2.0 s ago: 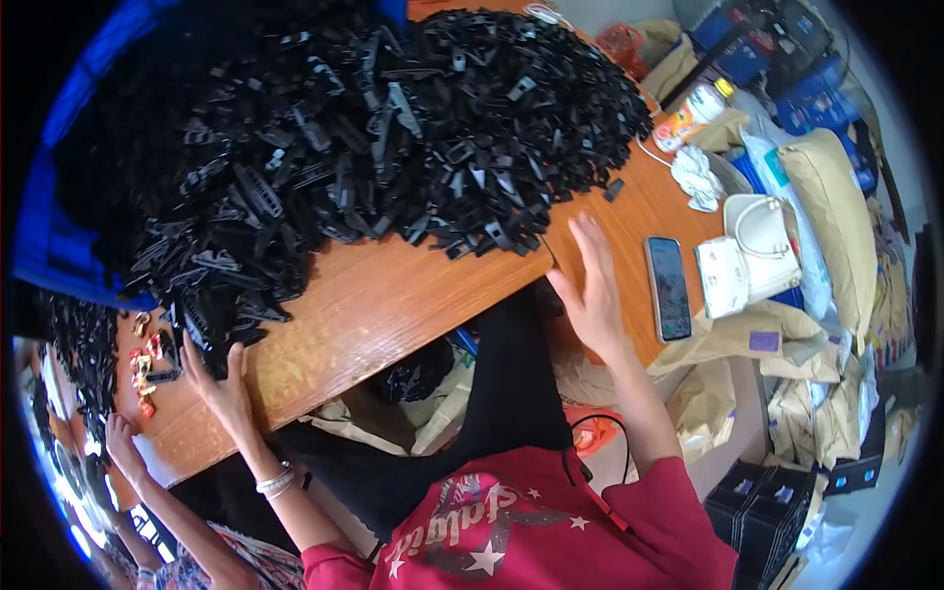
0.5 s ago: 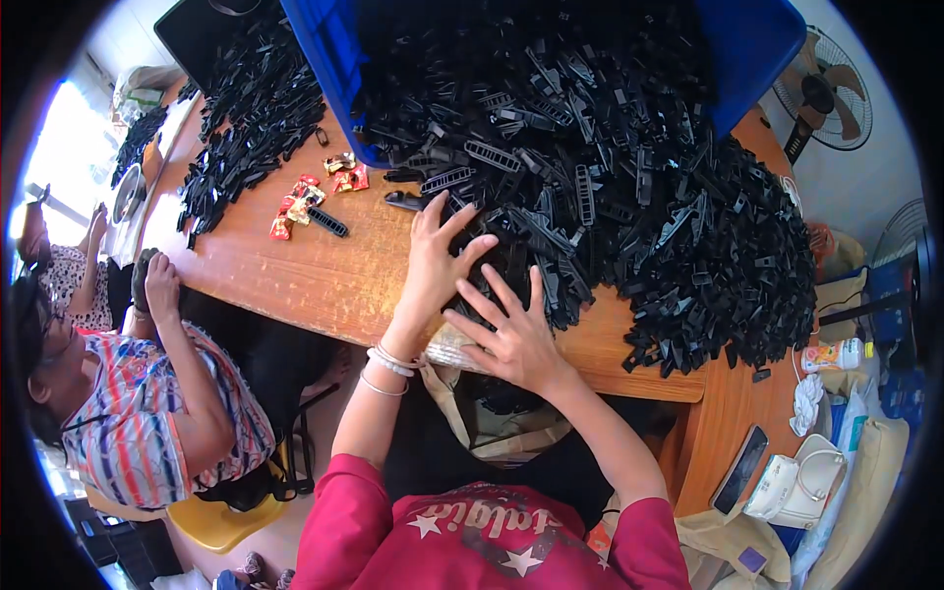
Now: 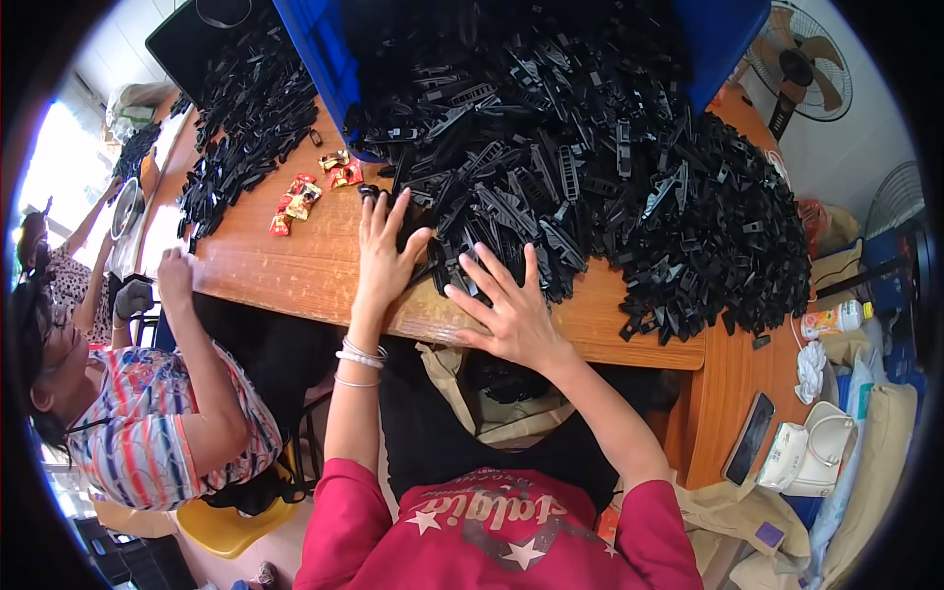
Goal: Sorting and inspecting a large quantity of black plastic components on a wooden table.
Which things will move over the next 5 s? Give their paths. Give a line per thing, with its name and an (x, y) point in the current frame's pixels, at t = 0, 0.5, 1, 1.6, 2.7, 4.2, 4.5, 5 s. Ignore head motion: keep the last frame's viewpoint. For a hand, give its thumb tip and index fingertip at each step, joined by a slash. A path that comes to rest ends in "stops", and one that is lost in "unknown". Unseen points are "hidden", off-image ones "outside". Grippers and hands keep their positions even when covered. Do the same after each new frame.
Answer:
heap of long black plastic parts: (494, 177) (483, 165) (459, 168) (461, 185) (475, 180) (504, 221) stops
small black plastic clip piece: hidden hidden hidden hidden hidden (609, 332) (588, 351) hidden
left hand: (426, 230)/(407, 193) (416, 182)/(393, 153) (432, 114)/(415, 85) (462, 159)/(441, 141) (502, 343)/(505, 275) (545, 352)/(560, 329) (539, 347)/(547, 328) (532, 337)/(539, 308)
right hand: (458, 334)/(448, 293) (446, 329)/(433, 291) (435, 337)/(426, 307) (442, 330)/(430, 305) (490, 306)/(492, 268) (606, 346)/(614, 329) (584, 365)/(590, 344) (610, 349)/(610, 337)

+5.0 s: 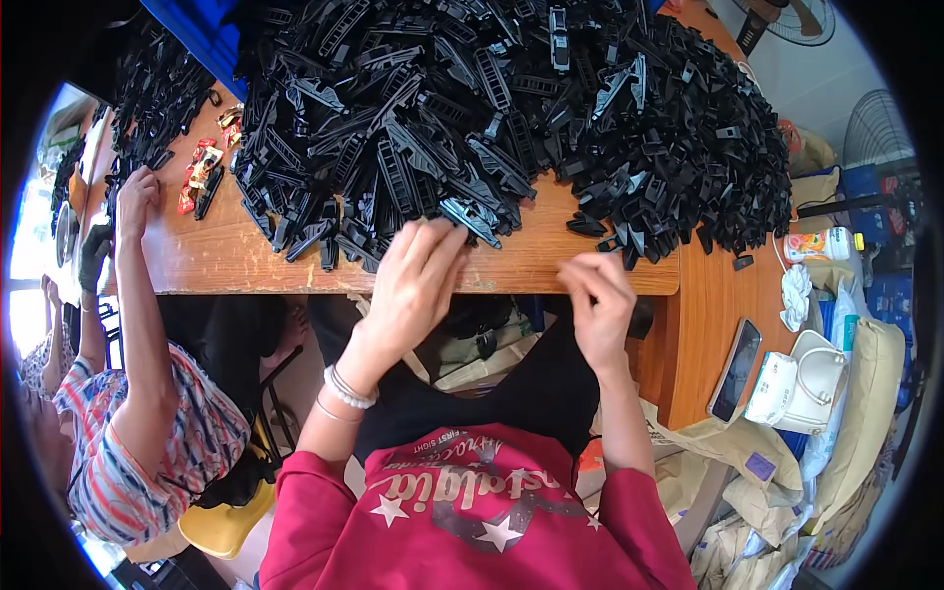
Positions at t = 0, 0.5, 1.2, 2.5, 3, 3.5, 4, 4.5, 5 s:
long black plastic clip body: hidden (472, 279) (506, 278) hidden hidden hidden hidden hidden hidden
long black plastic clip body: hidden hidden (469, 242) (465, 241) (465, 276) (498, 276) (497, 276) hidden hidden
small black plastic clip piece: hidden hidden (572, 218) (568, 215) (540, 239) (538, 234) (534, 278) hidden hidden
left hand: (466, 270)/(468, 234) (472, 295)/(471, 273) (486, 288)/(486, 270) (511, 277)/(503, 245) (474, 290)/(467, 273) (483, 289)/(482, 266) (476, 289)/(479, 264) (488, 306)/(480, 270) (442, 274)/(457, 259)
right hand: (565, 274)/(563, 260) (580, 233)/(581, 216) (595, 253)/(595, 245) (578, 227)/(582, 211) (529, 236)/(542, 209) (539, 244)/(551, 218) (539, 290)/(538, 265) (545, 324)/(542, 307) (736, 383)/(759, 366)

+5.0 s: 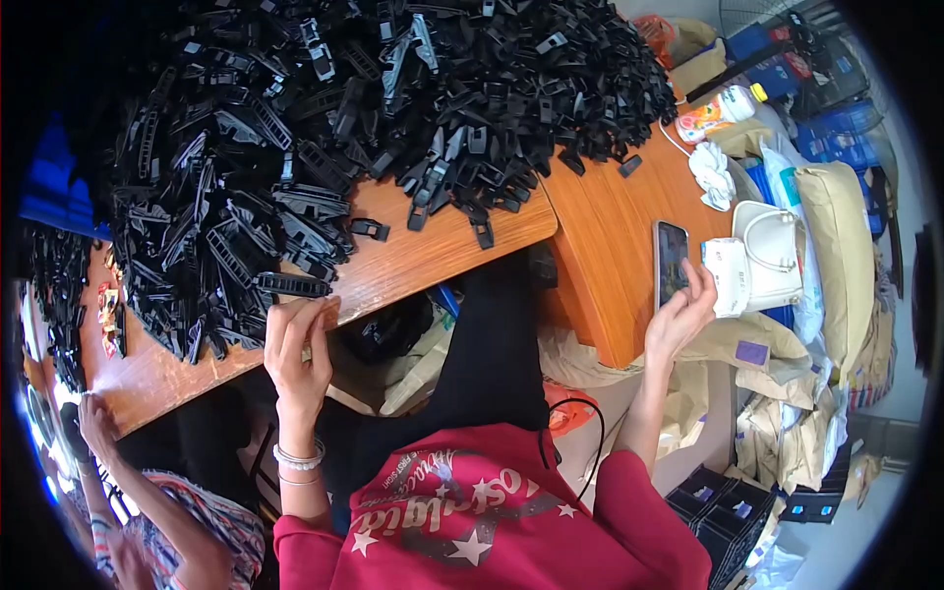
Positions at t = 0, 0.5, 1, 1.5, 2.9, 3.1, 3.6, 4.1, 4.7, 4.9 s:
long black plastic clip body: (292, 285) (325, 281) (354, 296) (370, 293) hidden hidden hidden hidden hidden hidden
small black plastic clip piece: (482, 229) (490, 228) (467, 241) (402, 277) hidden hidden hidden hidden hidden hidden
long black plastic clip body: hidden hidden hidden (320, 267) (367, 286) (376, 281) (377, 292) hidden hidden hidden
small black plastic clip piece: hidden hidden hidden (452, 227) (434, 245) (414, 264) (395, 283) hidden hidden hidden
long black plastic clip body: hidden hidden hidden hidden (292, 277) (292, 277) (292, 277) (296, 265) (328, 289) (368, 292)
small black plastic clip piece: (369, 229) (369, 229) (369, 229) (369, 229) (369, 229) (369, 229) (369, 229) (370, 225) (428, 250) (410, 260)
left hand: (318, 317)/(320, 299) (321, 306)/(318, 275) (361, 307)/(343, 295) (357, 311)/(347, 290) (368, 314)/(350, 290) (366, 302)/(357, 282) (371, 309)/(367, 286) (312, 286)/(298, 281) (346, 297)/(318, 274) (371, 304)/(360, 285)
right hand: (680, 291)/(698, 264) (475, 231)/(496, 214) (477, 228)/(465, 216) (407, 293)/(396, 265) (441, 259)/(441, 237) (428, 276)/(420, 251) (415, 290)/(398, 270) (391, 235)/(388, 222) (436, 260)/(433, 236) (425, 274)/(418, 247)

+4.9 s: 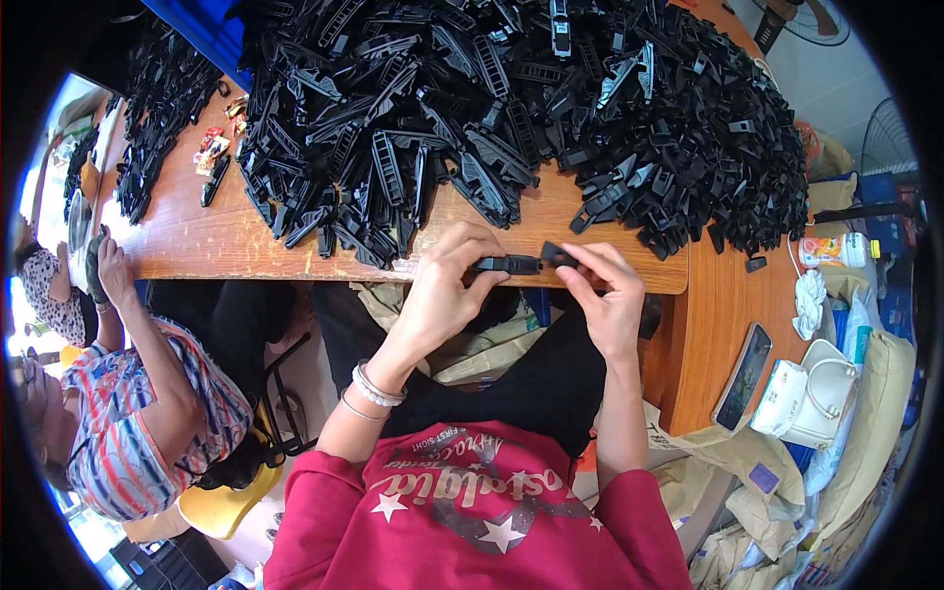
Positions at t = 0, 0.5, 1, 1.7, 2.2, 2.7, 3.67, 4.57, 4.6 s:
small black plastic clip piece: (559, 255) (546, 273) (542, 265) hidden hidden hidden hidden hidden hidden
long black plastic clip body: hidden hidden hidden (505, 203) (487, 242) (516, 240) hidden hidden hidden
small black plastic clip piece: hidden hidden hidden (585, 220) (560, 226) (547, 253) hidden hidden hidden
long black plastic clip body: hidden hidden hidden hidden (448, 234) (461, 238) (483, 246) (503, 268) (504, 269)
small black plastic clip piece: hidden hidden hidden hidden hidden (584, 216) (583, 214) (528, 271) (528, 272)
left hand: (500, 276)/(500, 254) (497, 279)/(499, 257) (498, 278)/(500, 256) (478, 223)/(505, 184) (501, 285)/(520, 257) (499, 253)/(508, 223) (471, 265)/(487, 230) (490, 276)/(493, 255) (492, 279)/(496, 258)
right hand: (560, 274)/(565, 246) (548, 288)/(550, 263) (548, 281)/(551, 255) (600, 231)/(595, 214) (559, 241)/(565, 218) (552, 266)/(559, 240) (591, 228)/(588, 215) (538, 283)/(538, 256) (534, 285)/(533, 257)

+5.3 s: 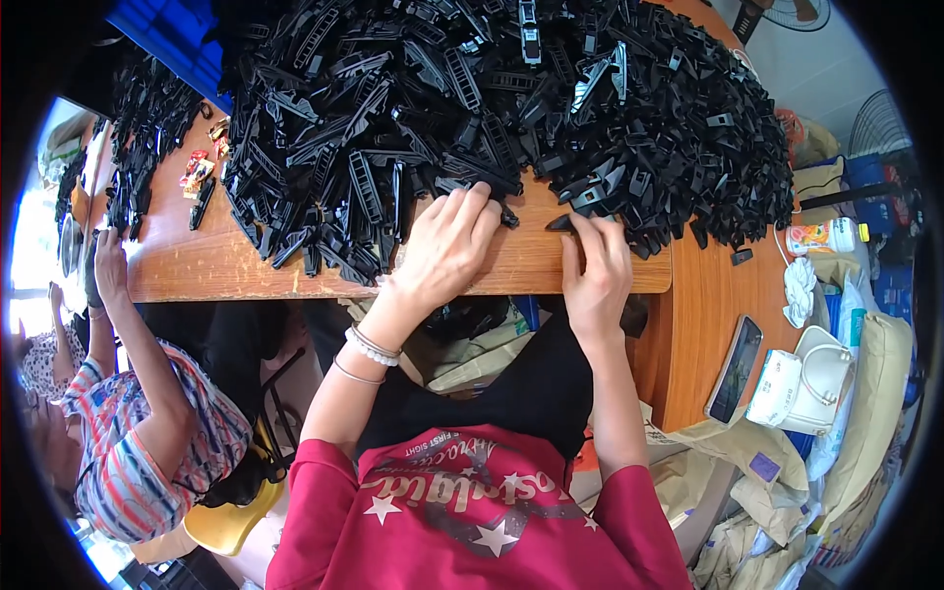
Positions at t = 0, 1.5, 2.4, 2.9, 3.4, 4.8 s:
long black plastic clip body: (494, 209) (492, 264) (495, 275) hidden hidden hidden
small black plastic clip piece: (562, 223) (528, 266) (517, 279) hidden hidden hidden
long black plastic clip body: hidden hidden hidden (496, 207) (504, 271) hidden
small black plastic clip piece: hidden (595, 230) (595, 230) (591, 230) (587, 249) hidden
left hand: (482, 233)/(493, 204) (473, 276)/(476, 256) (481, 282)/(491, 263) (484, 215)/(497, 178) (498, 262)/(507, 247) (485, 246)/(501, 212)
right hand: (569, 239)/(577, 216) (527, 277)/(525, 245) (524, 291)/(522, 264) (597, 243)/(594, 217) (586, 260)/(593, 238) (534, 285)/(540, 270)

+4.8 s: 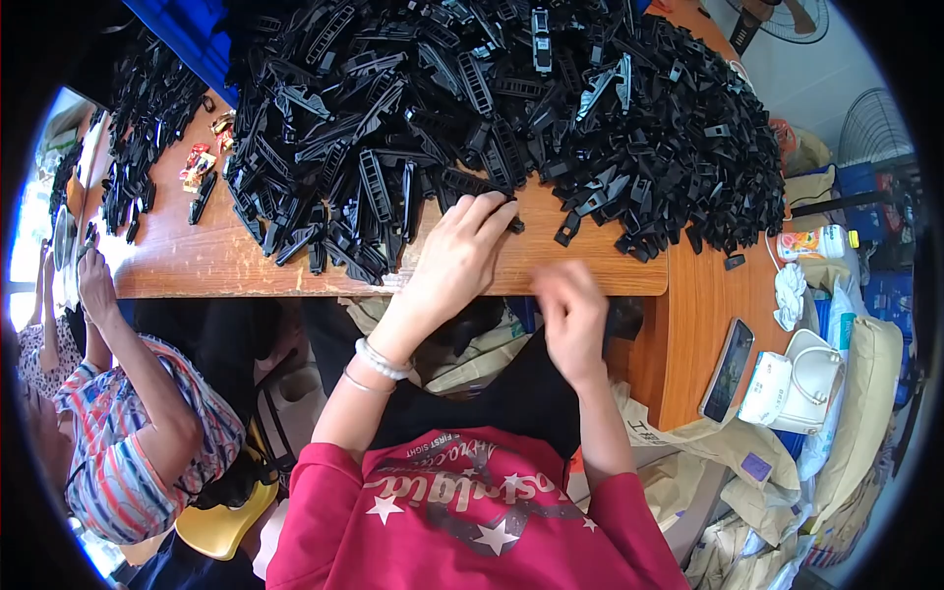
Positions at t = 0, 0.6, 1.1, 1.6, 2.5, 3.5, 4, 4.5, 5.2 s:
long black plastic clip body: (499, 214) (493, 245) (497, 254) (499, 257) hidden hidden hidden hidden hidden
small black plastic clip piece: (568, 229) (561, 252) (530, 262) (525, 268) hidden hidden hidden hidden hidden
long black plastic clip body: hidden (493, 210) (493, 210) (493, 210) (508, 269) (505, 269) hidden hidden hidden
small black plastic clip piece: hidden hidden hidden hidden (597, 253) (527, 270) hidden hidden hidden
long black plastic clip body: hidden hidden hidden hidden hidden (449, 196) (445, 189) (478, 213) (503, 271)
small black plastic clip piece: hidden hidden hidden hidden hidden (582, 230) (577, 225) (571, 236) (528, 272)
left hand: (492, 247)/(509, 214) (485, 296)/(501, 262) (470, 271)/(485, 241) (471, 275)/(486, 231) (487, 277)/(488, 259) (497, 278)/(505, 258) (474, 245)/(470, 229) (484, 254)/(477, 221) (491, 283)/(492, 259)
right hand: (539, 287)/(545, 272) (560, 261)/(570, 235) (534, 279)/(541, 253) (519, 287)/(527, 265) (595, 267)/(606, 263) (529, 283)/(532, 260) (571, 236)/(580, 227) (577, 249)/(571, 222) (530, 284)/(527, 257)

